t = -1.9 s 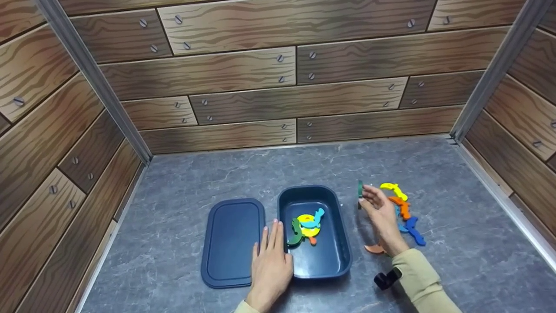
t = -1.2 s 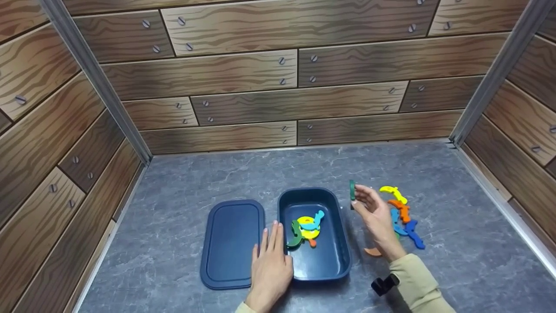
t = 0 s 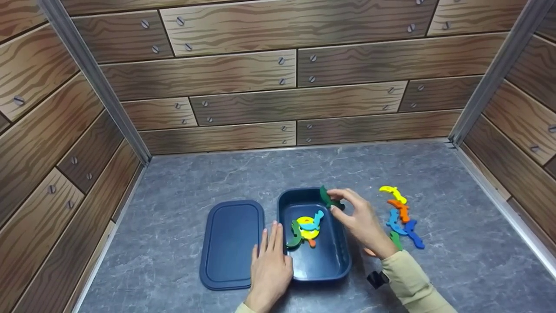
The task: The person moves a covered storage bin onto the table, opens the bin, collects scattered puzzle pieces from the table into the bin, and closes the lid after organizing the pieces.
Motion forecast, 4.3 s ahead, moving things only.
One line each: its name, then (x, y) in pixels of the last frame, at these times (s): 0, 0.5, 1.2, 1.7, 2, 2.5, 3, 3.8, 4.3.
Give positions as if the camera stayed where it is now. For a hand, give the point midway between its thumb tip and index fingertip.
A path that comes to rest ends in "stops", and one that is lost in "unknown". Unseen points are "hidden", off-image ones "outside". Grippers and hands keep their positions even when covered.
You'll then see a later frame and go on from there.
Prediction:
dark green puzzle piece: (329, 200) (322, 202) (310, 211) (301, 219) (299, 230) stops
right hand: (336, 203) (328, 206) (316, 213) (311, 218) (315, 216) (338, 205) (357, 200) (377, 196) (389, 189)

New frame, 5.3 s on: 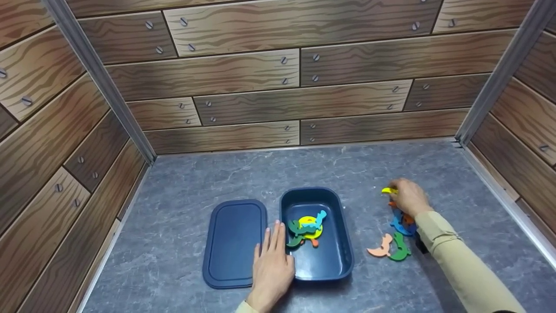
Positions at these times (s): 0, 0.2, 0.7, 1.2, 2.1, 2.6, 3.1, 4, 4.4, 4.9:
yellow curved puzzle piece: (393, 191) (392, 191) (392, 190) (391, 185) (382, 190) (377, 193) (366, 195) (345, 201) (332, 200) (315, 209)
right hand: (393, 195) (392, 195) (395, 194) (394, 188) (387, 185) (384, 188) (372, 190) (348, 196) (338, 202) (323, 214)

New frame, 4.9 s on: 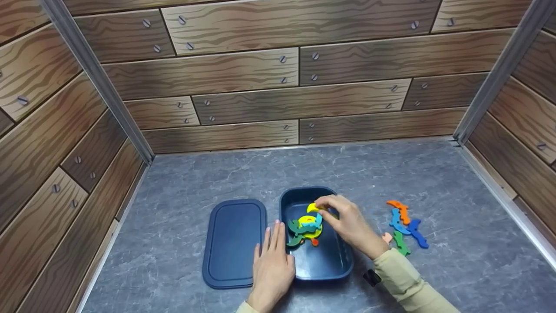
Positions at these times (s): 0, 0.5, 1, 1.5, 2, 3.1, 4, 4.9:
yellow curved puzzle piece: (315, 209) (309, 213) (327, 260) stops
orange puzzle piece: (400, 209) (400, 209) (400, 209) (400, 209) (400, 209) (400, 209) (395, 207) (397, 220)
right hand: (323, 213) (316, 216) (322, 214) (343, 209) (366, 204) (392, 204) (391, 211) (389, 207)

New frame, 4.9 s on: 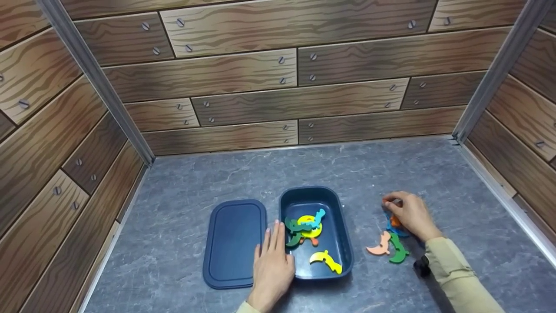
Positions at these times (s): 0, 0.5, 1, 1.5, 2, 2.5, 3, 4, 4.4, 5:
orange puzzle piece: (394, 217) (389, 216) (383, 211) (375, 205) (361, 201) (346, 205) (329, 216) (312, 225) (326, 245) (326, 245)
right hand: (388, 206) (385, 204) (383, 199) (378, 193) (364, 189) (348, 193) (327, 205) (307, 221) (312, 217) (331, 213)

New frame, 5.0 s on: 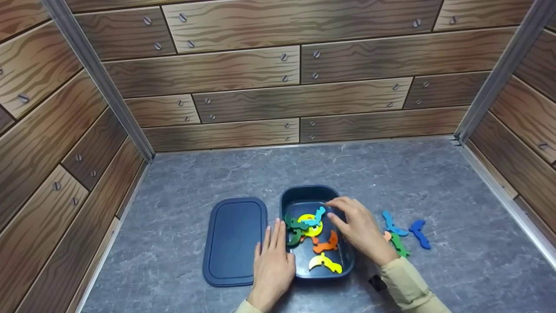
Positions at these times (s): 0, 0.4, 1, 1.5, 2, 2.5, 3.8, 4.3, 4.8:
peach puzzle piece: (387, 237) (387, 237) (387, 237) (387, 237) (387, 237) (365, 244) stops
right hand: (332, 213) (346, 215) (366, 226) (372, 242) (372, 248) (375, 251) (384, 248) stops

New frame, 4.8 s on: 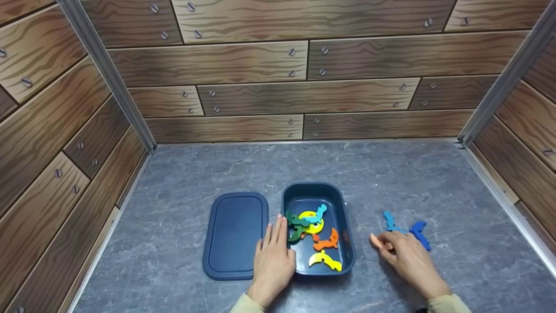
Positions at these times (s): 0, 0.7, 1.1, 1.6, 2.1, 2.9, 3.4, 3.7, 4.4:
peach puzzle piece: (377, 242) (378, 230) (382, 220) (384, 214) (378, 208) (370, 202) (365, 201) (363, 198) (331, 213)
right hand: (381, 246) (381, 231) (386, 223) (390, 216) (384, 209) (378, 203) (372, 204) (370, 201) (335, 216)

